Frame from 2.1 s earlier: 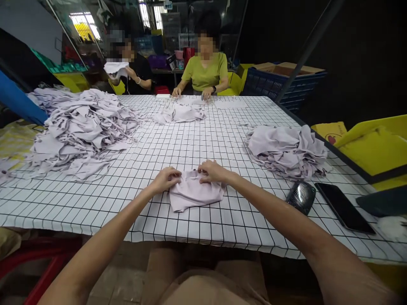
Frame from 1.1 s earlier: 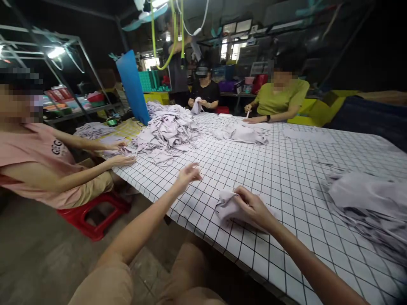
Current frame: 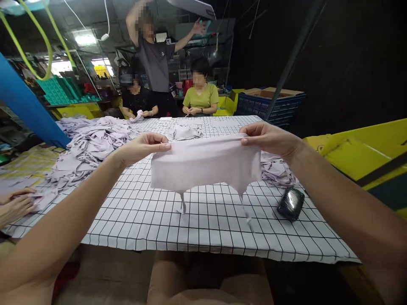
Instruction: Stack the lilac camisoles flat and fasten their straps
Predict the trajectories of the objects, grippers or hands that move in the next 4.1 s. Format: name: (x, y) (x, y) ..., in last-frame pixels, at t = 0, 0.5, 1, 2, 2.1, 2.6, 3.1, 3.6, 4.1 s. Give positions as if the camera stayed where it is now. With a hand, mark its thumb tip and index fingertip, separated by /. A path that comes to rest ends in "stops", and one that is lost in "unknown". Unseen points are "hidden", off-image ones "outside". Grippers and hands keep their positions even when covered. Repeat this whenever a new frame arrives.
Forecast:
lilac camisole: (206, 164) (192, 130) (198, 206) (203, 220) (206, 221) (209, 222) (201, 216) (201, 217) (198, 214)
left hand: (173, 147)/(165, 153) (162, 128)/(164, 127) unknown
right hand: (236, 143)/(241, 144) (224, 129)/(224, 128) (226, 198)/(221, 207) (219, 225)/(212, 211) (206, 193)/(204, 193) (179, 163)/(179, 163) (179, 164)/(179, 165) (181, 173)/(179, 176) (178, 177)/(180, 181)

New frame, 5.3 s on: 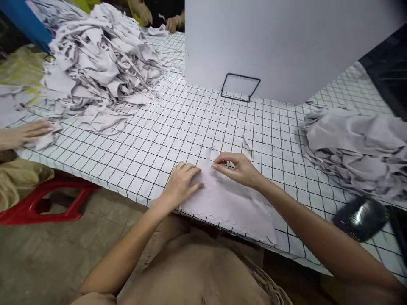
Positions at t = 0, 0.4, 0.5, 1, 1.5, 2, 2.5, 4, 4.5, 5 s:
lilac camisole: (226, 203) (230, 202) (231, 203) (231, 203) (230, 203) (232, 203) (232, 195) (201, 171) (231, 202) (245, 209)
left hand: (202, 182)/(202, 173) (214, 183)/(212, 181) (215, 183)/(213, 183) (216, 181)/(213, 185) (215, 182)/(214, 186) (216, 184)/(213, 187) (207, 177)/(205, 175) (260, 173)/(259, 170) (265, 154)/(265, 160) (284, 166)/(287, 172)
right hand: (213, 165)/(213, 168) (220, 172)/(219, 177) (220, 174)/(220, 179) (219, 178)/(219, 184) (219, 178)/(219, 183) (220, 177)/(225, 184) (208, 141)/(209, 144) unknown

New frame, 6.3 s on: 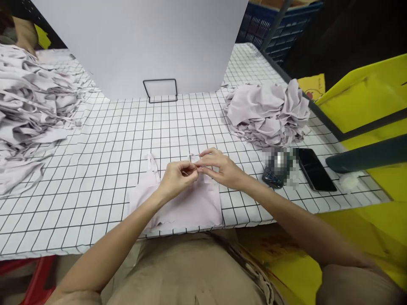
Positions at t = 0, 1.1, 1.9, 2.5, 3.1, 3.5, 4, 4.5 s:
lilac camisole: (184, 205) (176, 208) stops
left hand: (199, 174)/(199, 176) (193, 186)/(190, 189) stops
right hand: (199, 170)/(195, 168) (191, 182)/(194, 186) (190, 184)/(192, 187) stops

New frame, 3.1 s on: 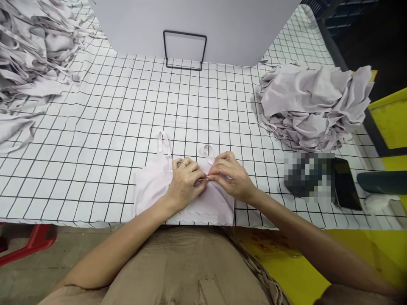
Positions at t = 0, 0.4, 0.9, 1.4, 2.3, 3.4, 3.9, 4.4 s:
lilac camisole: (186, 200) (185, 200) (185, 201) (184, 200) (183, 201) (189, 205) (205, 214) (207, 223)
left hand: (207, 175)/(204, 181) (207, 175)/(203, 181) (205, 176)/(204, 180) (206, 176)/(204, 180) (205, 174)/(206, 179) (206, 177)/(206, 180) (204, 172)/(203, 171) (170, 204)/(172, 177)
right hand: (208, 173)/(208, 179) (207, 174)/(209, 179) (208, 174)/(208, 180) (208, 175)/(208, 180) (210, 171)/(211, 179) (210, 175)/(213, 183) (209, 134)/(220, 144) (205, 218)/(207, 184)

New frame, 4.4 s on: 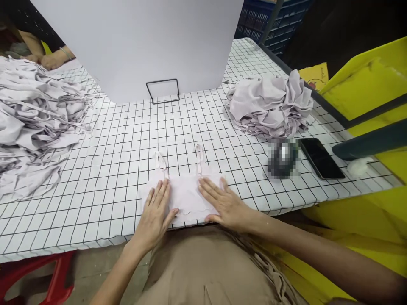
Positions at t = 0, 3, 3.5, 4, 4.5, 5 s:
lilac camisole: (187, 197) (187, 206) stops
lilac camisole: hidden hidden hidden (256, 138) (233, 148) (185, 129)
left hand: (173, 207)/(169, 183) (195, 197)/(194, 171) unknown

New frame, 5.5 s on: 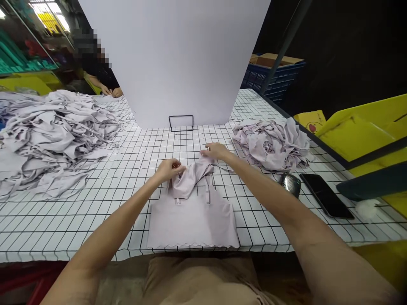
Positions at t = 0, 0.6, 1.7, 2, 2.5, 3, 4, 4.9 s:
lilac camisole: (192, 176) (189, 169) (193, 155) (174, 155) (175, 151) (186, 121) (201, 132) (178, 151)
left hand: (185, 168)/(181, 168) (179, 168)/(181, 161) (161, 138)/(157, 139) (176, 118)/(170, 120) (154, 109)/(150, 110) (118, 114)/(110, 112) (129, 132)/(129, 137) (176, 117)/(179, 124)
right hand: (203, 152)/(205, 152) (197, 144)/(202, 145) (199, 140)/(197, 131) (191, 134)/(204, 133) (196, 145)/(199, 143) (240, 49)/(244, 77) (251, 100)/(252, 107) (185, 156)/(181, 156)

